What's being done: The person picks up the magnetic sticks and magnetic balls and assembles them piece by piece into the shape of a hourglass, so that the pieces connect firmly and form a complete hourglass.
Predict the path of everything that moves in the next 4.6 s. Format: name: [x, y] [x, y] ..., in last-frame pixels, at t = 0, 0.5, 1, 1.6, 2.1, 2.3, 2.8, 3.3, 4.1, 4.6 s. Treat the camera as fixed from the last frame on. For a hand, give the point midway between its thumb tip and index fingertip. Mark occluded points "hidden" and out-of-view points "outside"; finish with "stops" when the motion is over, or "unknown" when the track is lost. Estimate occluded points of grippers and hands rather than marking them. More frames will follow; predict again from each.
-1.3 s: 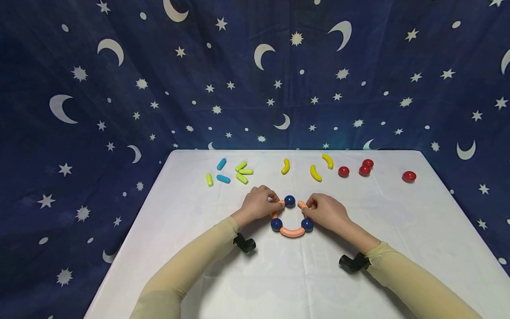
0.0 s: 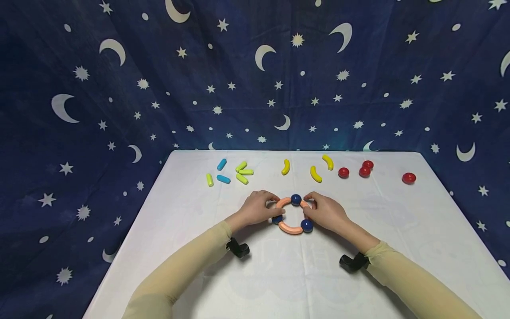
left hand: [283, 207] [277, 212] [282, 203] [276, 202] [254, 197] [240, 191] [211, 178] [208, 180] [208, 183] [215, 173]

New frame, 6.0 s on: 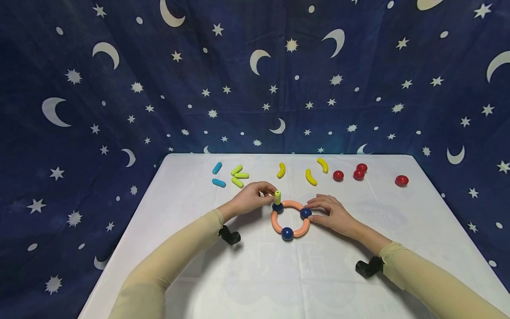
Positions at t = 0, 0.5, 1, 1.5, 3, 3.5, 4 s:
lime green magnetic stick: [277, 198] [277, 199] [277, 199] [277, 195] [308, 211] stops
left hand: [279, 198] [279, 200] [275, 217] [279, 230] [279, 207] [255, 188] [239, 182]

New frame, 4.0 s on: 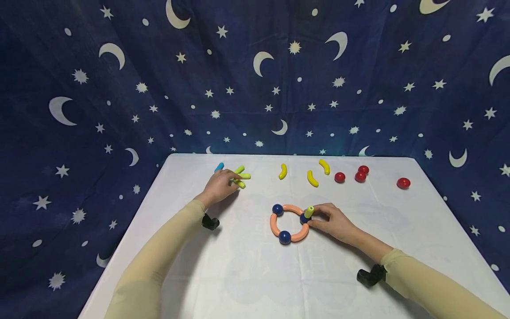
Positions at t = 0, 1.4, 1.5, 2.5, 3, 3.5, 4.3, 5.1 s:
lime green magnetic stick: [308, 212] [308, 212] [308, 212] [308, 212] [308, 212] [309, 212] [297, 221] [285, 230]
lime green magnetic stick: [240, 184] [247, 193] [252, 193] [277, 202] [277, 202] [277, 202] [295, 191] [305, 207]
left hand: [241, 183] [249, 196] [254, 196] [280, 203] [276, 211] [281, 233] [272, 212] [277, 207]
right hand: [309, 218] [309, 218] [309, 218] [310, 219] [310, 219] [309, 218] [305, 230] [314, 214]

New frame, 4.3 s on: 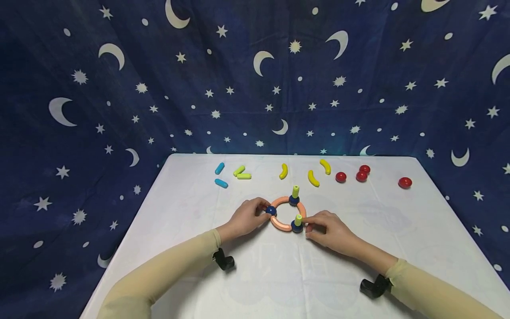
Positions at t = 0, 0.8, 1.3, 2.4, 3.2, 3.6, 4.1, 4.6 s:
ring of orange curved sticks and blue balls: [288, 214] [288, 220] [293, 223] stops
lime green magnetic stick: [298, 221] [286, 230] [292, 233] stops
lime green magnetic stick: [296, 191] [306, 207] [311, 210] stops
lime green magnetic stick: [244, 176] [244, 176] [244, 176] [245, 176] [254, 187] [275, 199] [280, 202] [281, 203]
left hand: [272, 212] [277, 207] [281, 207] [247, 178] [258, 189] [278, 199] [284, 204] [283, 210]
right hand: [305, 230] [315, 214] stops

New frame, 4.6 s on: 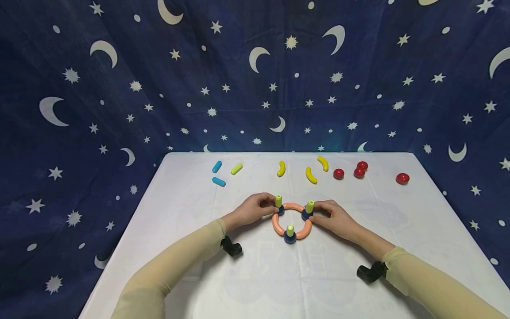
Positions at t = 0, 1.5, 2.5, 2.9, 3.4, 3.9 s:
red magnetic ball: [402, 178] [402, 178] [402, 179] [402, 179] [402, 178] [352, 166]
right hand: [311, 214] [346, 187] [415, 178] [413, 179] [410, 178] [355, 166]

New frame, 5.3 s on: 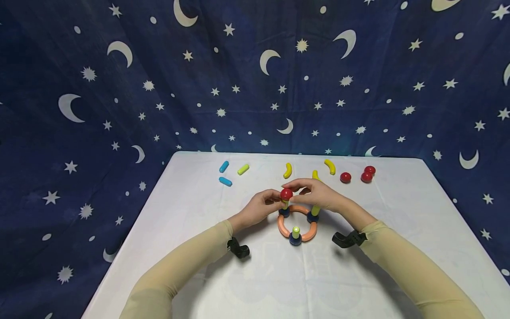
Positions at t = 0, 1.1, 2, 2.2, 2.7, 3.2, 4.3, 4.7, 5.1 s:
lime green magnetic stick: [296, 232] [296, 232] [296, 232] [296, 232] [296, 232] [296, 232] [318, 214] stops
red magnetic ball: [286, 194] [286, 195] [291, 196] [295, 197] [300, 201] [301, 201] [293, 198] stops
left hand: [287, 203] [288, 203] [291, 203] [294, 204] [297, 206] [291, 209] [285, 222] [288, 202] [292, 202]
right hand: [289, 194] [321, 206] [310, 209] [310, 209] [309, 209] [311, 214] [300, 196] [319, 203] [318, 214]

